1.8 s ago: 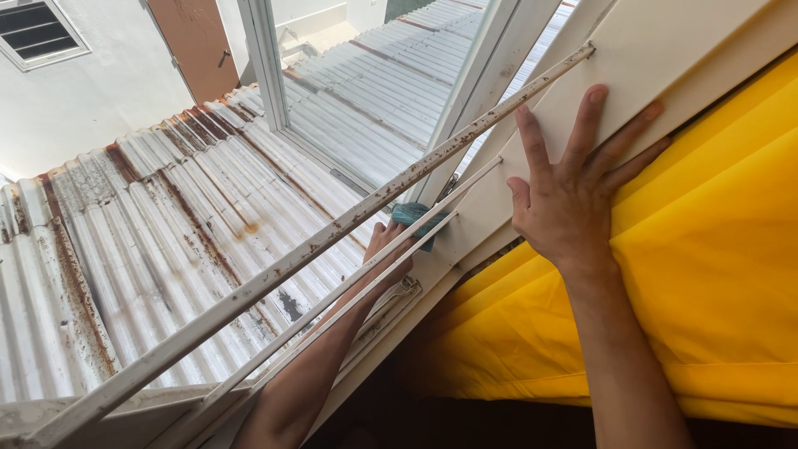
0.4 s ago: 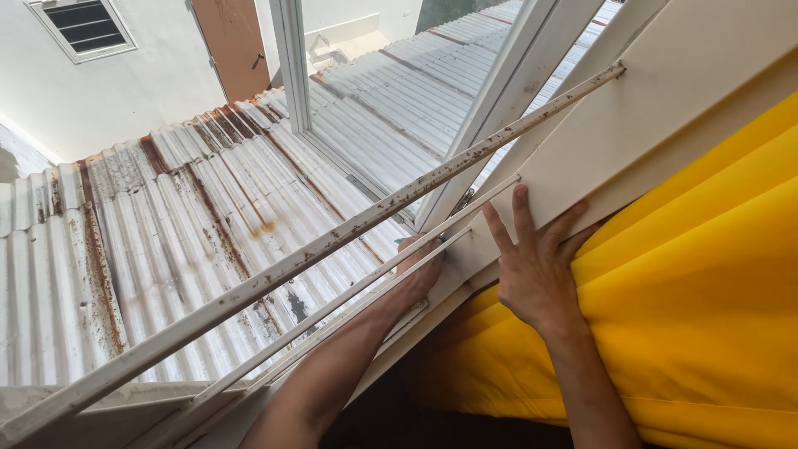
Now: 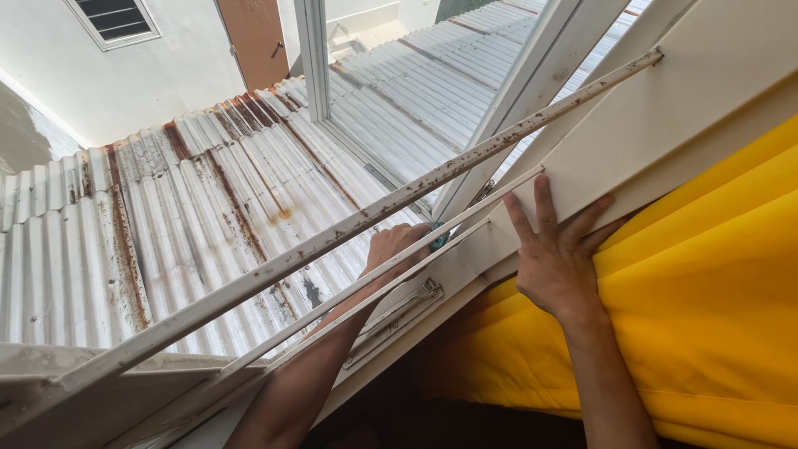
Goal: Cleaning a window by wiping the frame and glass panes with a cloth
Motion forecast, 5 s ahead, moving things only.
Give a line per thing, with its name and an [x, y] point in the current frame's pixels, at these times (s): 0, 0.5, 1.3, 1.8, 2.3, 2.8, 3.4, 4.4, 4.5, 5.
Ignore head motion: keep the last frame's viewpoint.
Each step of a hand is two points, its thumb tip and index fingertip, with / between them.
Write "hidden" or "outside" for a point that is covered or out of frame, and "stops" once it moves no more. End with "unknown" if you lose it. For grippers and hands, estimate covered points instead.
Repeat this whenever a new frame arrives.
teal cleaning cloth: [436, 234] [443, 239] [452, 245] [419, 255] [439, 239] [452, 248] hidden [427, 239] [428, 239] [435, 237]
left hand: [424, 244]/[428, 237] [444, 246]/[440, 249] [440, 247]/[433, 250] [413, 273]/[422, 254] [433, 242]/[449, 230] [435, 241]/[436, 250] [440, 241]/[442, 246] [415, 253]/[434, 249] [420, 250]/[428, 250] [437, 243]/[436, 242]

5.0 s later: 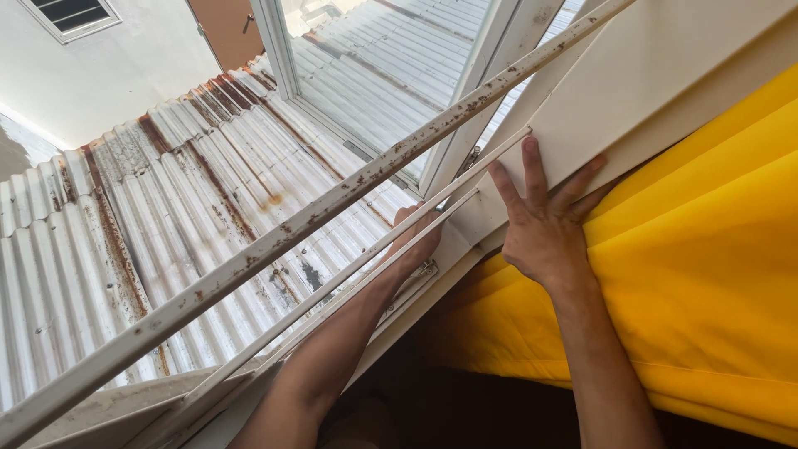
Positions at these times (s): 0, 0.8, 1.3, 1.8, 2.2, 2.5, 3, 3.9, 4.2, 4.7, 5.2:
teal cleaning cloth: [426, 212] [437, 208] hidden hidden hidden [393, 256] [354, 287] [359, 282] [391, 251] [408, 239] [425, 227]
left hand: [429, 217]/[428, 216] [420, 215]/[429, 227] [397, 240]/[403, 250] [428, 218]/[435, 225] [415, 217]/[422, 233] [386, 255]/[381, 262] [348, 283]/[344, 296] [346, 289]/[360, 289] [382, 257]/[391, 258] [432, 215]/[430, 223] [415, 234]/[413, 241]
right hand: [526, 226]/[490, 164] [526, 224]/[488, 162] [523, 227]/[487, 163] [524, 227]/[488, 164] [520, 228]/[487, 163] [520, 224]/[489, 164] [522, 224]/[490, 166] [512, 223]/[487, 168] stops

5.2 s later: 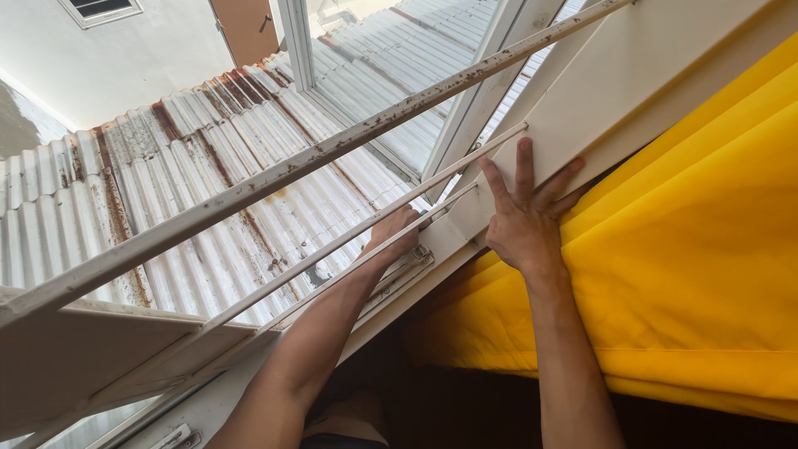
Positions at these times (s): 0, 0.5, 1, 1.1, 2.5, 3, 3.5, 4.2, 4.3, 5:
teal cleaning cloth: [423, 221] [351, 270] [340, 281] [362, 295] [319, 358] [317, 315] [330, 299] [295, 320] [292, 316] [293, 309]
left hand: [412, 227]/[410, 234] [339, 275]/[344, 285] [323, 303]/[331, 306] [343, 320]/[363, 308] [314, 342]/[323, 339] [306, 294]/[312, 294] [335, 306]/[319, 285] [267, 400]/[267, 383] [265, 391]/[265, 376] [272, 400]/[267, 379]
right hand: [503, 217]/[484, 165] [517, 225]/[480, 165] [506, 227]/[479, 187] [491, 237]/[476, 199] [326, 326]/[347, 307] [315, 285]/[309, 268] [308, 280]/[312, 259] [286, 327]/[295, 318] [289, 323]/[302, 316] [304, 307]/[308, 302]

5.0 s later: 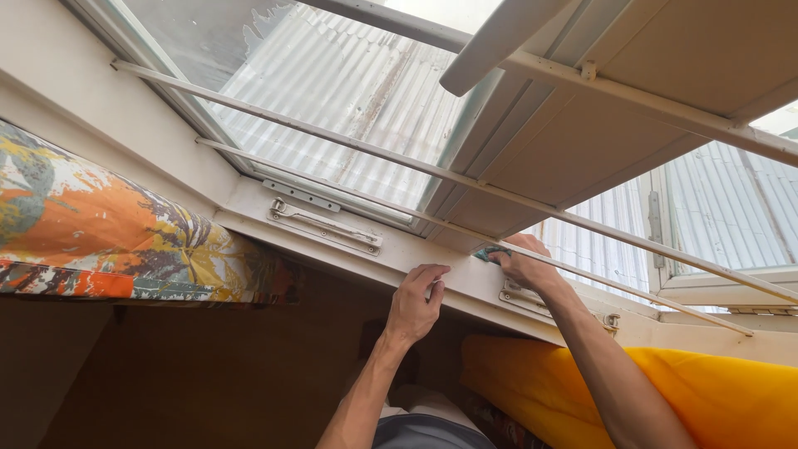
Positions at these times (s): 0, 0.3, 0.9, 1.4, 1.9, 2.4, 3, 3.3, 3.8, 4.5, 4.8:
teal cleaning cloth: [487, 253] [579, 287] [481, 331] [483, 271] [586, 157] [578, 162] [342, 211] [321, 218] [310, 213] [205, 77] [245, 67]
casement window sash with lever handle: [324, 94] [324, 94] [324, 94] [324, 94] outside outside outside outside outside outside outside
left hand: [442, 287]/[450, 273] [443, 291]/[452, 275] [411, 372]/[413, 343] [440, 256]/[403, 173] outside outside [336, 191]/[311, 162] [303, 203]/[277, 183] [293, 193]/[263, 174] [199, 91]/[177, 60] [229, 84]/[225, 42]
right hand: [497, 260]/[499, 260] [589, 290]/[584, 287] [512, 342]/[502, 321] [513, 275]/[507, 243] [650, 178]/[662, 126] [631, 169]/[644, 114] [376, 159]/[394, 57] [354, 95]/outside outside [198, 60]/[195, 2] [227, 65]/[256, 13]

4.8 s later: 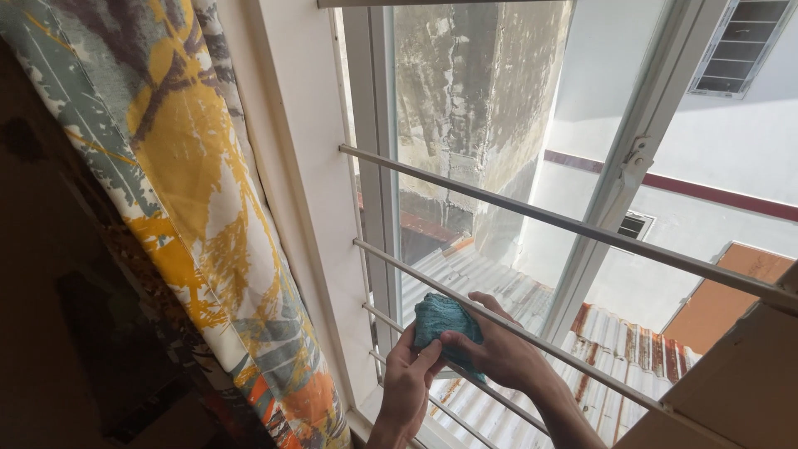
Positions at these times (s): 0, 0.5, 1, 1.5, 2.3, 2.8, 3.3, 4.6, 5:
teal cleaning cloth: [446, 331] [439, 325] [442, 318] [402, 216] [387, 209] [398, 241] [406, 233] [403, 95] [376, 36]
casement window sash with lever handle: [505, 162] [505, 162] [505, 162] [505, 162] [473, 174] [472, 180] [460, 183] [469, 104] [469, 104]
left hand: [437, 339]/[439, 314] [453, 319]/[443, 294] [446, 310]/[430, 295] [361, 298]/[362, 287] [359, 263]/[360, 253] [369, 265]/[370, 258] [367, 265]/[372, 258] [369, 267]/[373, 260] [363, 277]/[372, 264]
right hand: [443, 331]/[458, 302] [451, 316]/[445, 304] [439, 328]/[439, 278] [408, 219]/[418, 197] [374, 220]/[373, 202] [391, 254]/[384, 241] [395, 243]/[393, 223] [393, 95]/[406, 74] [363, 37]/[358, 20]

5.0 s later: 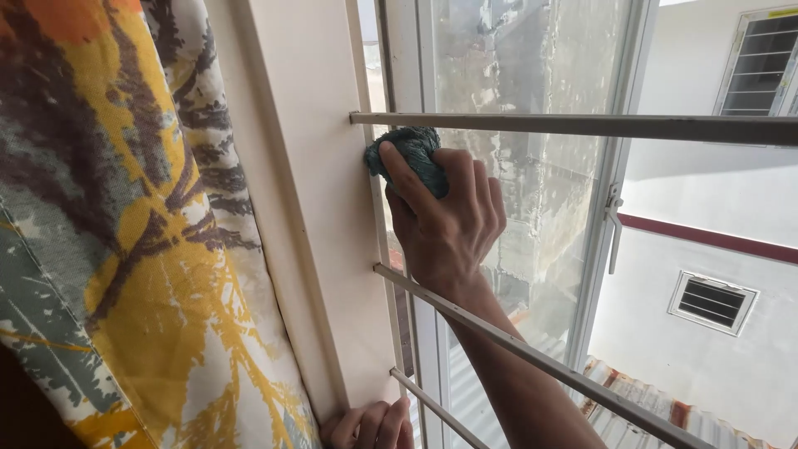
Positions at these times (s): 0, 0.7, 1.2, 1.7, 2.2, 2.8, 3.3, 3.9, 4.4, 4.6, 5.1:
teal cleaning cloth: [407, 160] [402, 190] [404, 163] [410, 265] [415, 246] [416, 268] [419, 371] [419, 406] [418, 376] [413, 403] outside
right hand: [393, 159]/[385, 147] [388, 224]/[379, 210] [376, 182]/[376, 163] [394, 289]/[391, 282] [395, 259]/[387, 256] [400, 286]/[391, 280] [414, 396]/[413, 389] [414, 411]/[415, 415] [408, 399]/[408, 392] [424, 427]/[420, 432] outside

